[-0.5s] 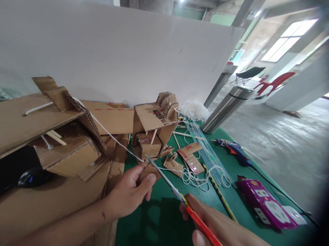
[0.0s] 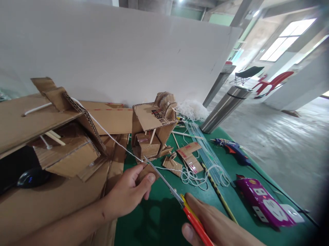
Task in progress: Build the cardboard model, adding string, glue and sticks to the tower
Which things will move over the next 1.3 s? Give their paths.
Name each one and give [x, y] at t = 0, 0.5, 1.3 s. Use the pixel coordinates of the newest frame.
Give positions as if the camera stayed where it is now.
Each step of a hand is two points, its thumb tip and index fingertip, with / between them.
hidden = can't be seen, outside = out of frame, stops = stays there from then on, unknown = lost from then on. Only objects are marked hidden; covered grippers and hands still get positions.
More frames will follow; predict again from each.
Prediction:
left hand: [157, 173]/[155, 181] [158, 173]/[154, 182] [159, 179]/[154, 187]

